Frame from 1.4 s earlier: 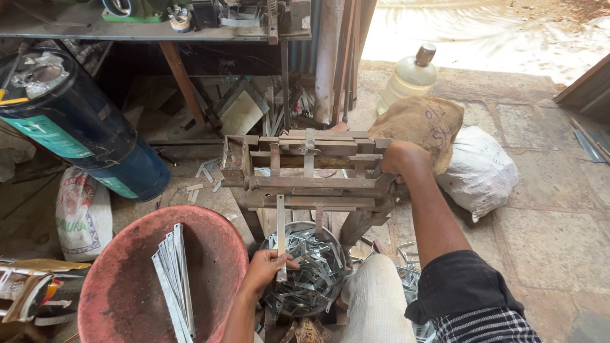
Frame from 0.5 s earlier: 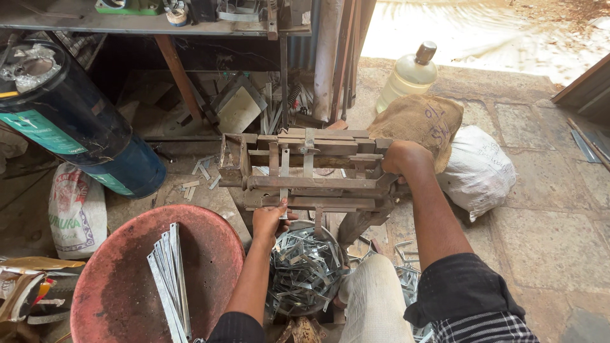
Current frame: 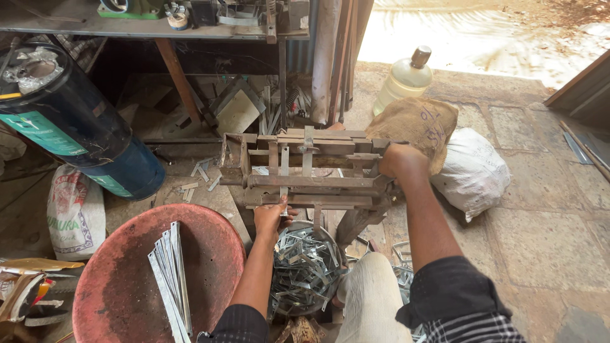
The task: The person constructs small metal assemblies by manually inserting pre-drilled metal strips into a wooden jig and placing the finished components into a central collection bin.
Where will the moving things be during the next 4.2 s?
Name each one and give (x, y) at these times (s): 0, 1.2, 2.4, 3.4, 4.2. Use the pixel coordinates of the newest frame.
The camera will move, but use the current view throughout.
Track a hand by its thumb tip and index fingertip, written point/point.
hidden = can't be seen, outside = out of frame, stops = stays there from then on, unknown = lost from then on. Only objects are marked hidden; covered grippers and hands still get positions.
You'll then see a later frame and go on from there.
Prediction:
pre-drilled metal strip: (284, 181) (272, 254) hidden hidden hidden
pre-drilled metal strip: hidden hidden hidden (149, 272) (283, 234)
left hand: (287, 195)/(289, 206) (276, 273)/(272, 271) (247, 257)/(247, 254) (154, 294)/(163, 297) (285, 245)/(286, 235)

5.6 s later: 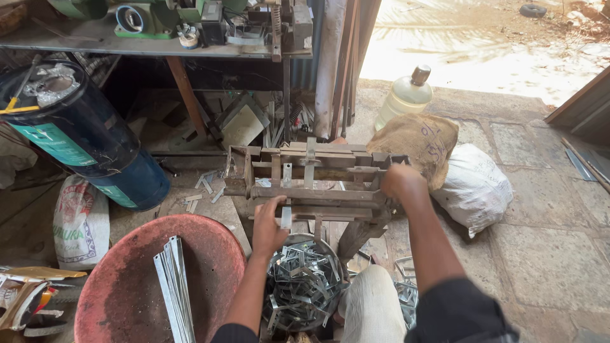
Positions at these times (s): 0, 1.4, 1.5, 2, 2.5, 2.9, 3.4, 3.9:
pre-drilled metal strip: (287, 195) (288, 196) (287, 197) (288, 186) (289, 189) (286, 243) hidden hidden
left hand: (289, 215)/(281, 199) (285, 214)/(291, 224) (285, 214)/(291, 222) (280, 208)/(289, 216) (277, 202)/(281, 198) (286, 262)/(287, 263) (291, 272)/(291, 272) (291, 281)/(287, 274)
right hand: (390, 186)/(392, 189) (390, 175)/(392, 181) (390, 176)/(392, 182) (381, 197)/(392, 199) (382, 197)/(391, 197) (388, 174)/(392, 180) stops

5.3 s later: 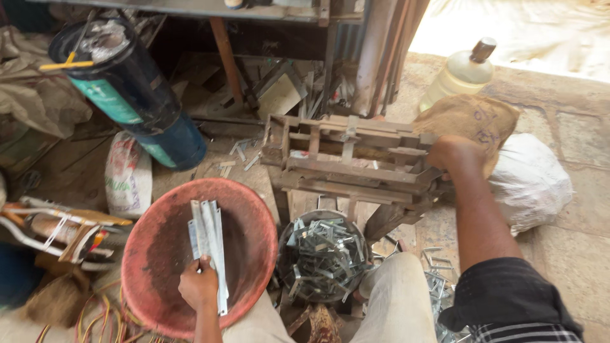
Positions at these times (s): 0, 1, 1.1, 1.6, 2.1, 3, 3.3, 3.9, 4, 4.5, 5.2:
pre-drilled metal strip: (201, 240) (320, 190) (321, 191) (318, 191) (323, 203) (305, 222) (315, 219) (320, 180) (321, 174) (322, 172) (325, 165)
rusty bending jig lever: (429, 176) (428, 178) (429, 177) (425, 187) (425, 203) (425, 180) (426, 180) (425, 180) (426, 179) (425, 179) (425, 196)
left hand: (208, 255)/(208, 257) (320, 197)/(326, 200) (320, 197)/(326, 200) (319, 195)/(325, 199) (297, 205)/(300, 193) (312, 238)/(317, 241) (319, 235)/(324, 241) (324, 202)/(326, 210) (325, 198)/(327, 205) (324, 195)/(325, 201) (311, 184)/(314, 181)
right hand: (438, 162)/(439, 170) (435, 159)/(439, 167) (436, 160)/(439, 166) (422, 182)/(437, 183) (424, 217)/(431, 215) (436, 161)/(438, 157) (438, 161)/(439, 155) (438, 161)/(439, 159) (438, 161)/(440, 159) (437, 161)/(440, 155) (425, 194)/(437, 201)

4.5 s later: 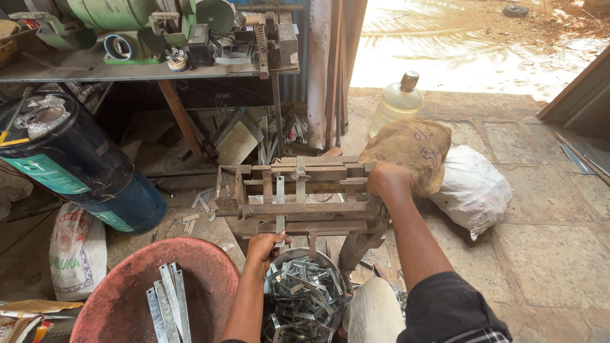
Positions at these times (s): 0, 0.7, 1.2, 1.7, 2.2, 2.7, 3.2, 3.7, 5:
pre-drilled metal strip: (280, 210) (280, 204) (276, 251) (296, 297) hidden hidden hidden hidden hidden
pre-drilled metal strip: hidden hidden hidden hidden hidden (165, 312) (152, 321) (267, 277) (276, 229)
rusty bending jig lever: (374, 203) (377, 219) (376, 199) (372, 197) (373, 199) (373, 199) (375, 201) (373, 201) (371, 208)
left hand: (284, 233)/(286, 238) (267, 225)/(271, 221) (274, 276)/(272, 280) (296, 308)/(292, 297) (305, 320)/(294, 308) (186, 326)/outside (157, 339)/outside (269, 287)/(270, 277) (278, 237)/(283, 235)
right hand: (380, 185)/(383, 179) (376, 217)/(388, 221) (381, 180)/(386, 186) (378, 177)/(381, 173) (377, 180)/(382, 177) (370, 182)/(378, 171) (374, 182)/(381, 173) (375, 176)/(378, 172) (370, 203)/(379, 200)

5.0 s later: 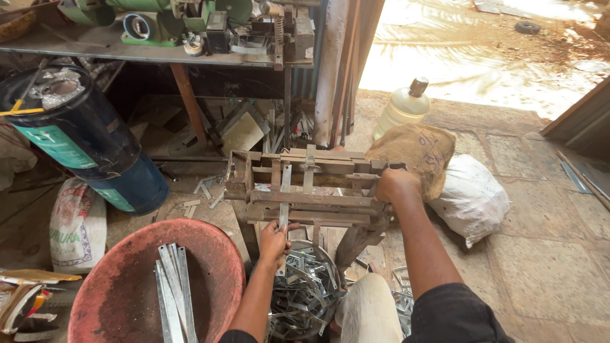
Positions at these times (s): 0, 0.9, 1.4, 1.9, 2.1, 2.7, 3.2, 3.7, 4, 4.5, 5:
pre-drilled metal strip: (283, 217) (284, 233) (284, 205) (279, 244) (278, 237) (286, 201) (285, 200) (287, 201) (286, 202) (287, 189) (295, 285)
rusty bending jig lever: (379, 203) (378, 226) (381, 201) (382, 202) (383, 201) (384, 200) (383, 201) (383, 203) (380, 221) (380, 194) (381, 193)
left hand: (285, 225)/(290, 224) (264, 230)/(267, 229) (297, 218)/(287, 212) (286, 259)/(290, 269) (282, 250)/(290, 259) (287, 219)/(292, 230) (287, 219)/(290, 232) (289, 219)/(292, 230) (262, 219)/(277, 227) (287, 208)/(289, 212) (292, 298)/(289, 297)
right hand: (378, 198)/(388, 196) (374, 239)/(383, 225) (383, 188)/(389, 191) (383, 187)/(388, 191) (384, 187)/(389, 188) (385, 188)/(390, 189) (385, 189)/(391, 193) (388, 189)/(392, 192) (381, 242)/(386, 220) (376, 169)/(389, 173) (364, 183)/(373, 181)

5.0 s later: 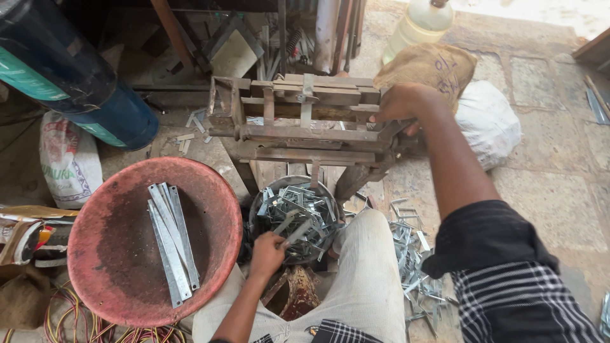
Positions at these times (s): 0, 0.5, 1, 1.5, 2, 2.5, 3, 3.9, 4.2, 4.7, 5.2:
pre-drilled metal strip: hidden hidden hidden (141, 243) (267, 218) (276, 162) (277, 160) (276, 143) (265, 161) (284, 196) (277, 182)
rusty bending jig lever: (389, 133) (388, 134) (386, 135) (389, 138) (389, 138) (387, 141) (386, 147) (387, 149) (388, 143) stops
left hand: (287, 242)/(285, 240) (291, 224)/(285, 207) (186, 243)/(152, 253) (155, 253)/(142, 259) (267, 214)/(276, 214) (277, 163)/(285, 170) (278, 161)/(285, 169) (277, 168)/(270, 147) (270, 168)/(265, 163) (278, 210)/(289, 214) (272, 199)/(283, 200)
right hand: (369, 121)/(380, 119) (373, 118)/(386, 118) (375, 117)/(390, 119) (379, 120)/(390, 118) (378, 121)/(391, 117) (378, 122)/(390, 111) (377, 139)/(394, 141) (390, 143)/(398, 146) (391, 135)/(398, 140) stops

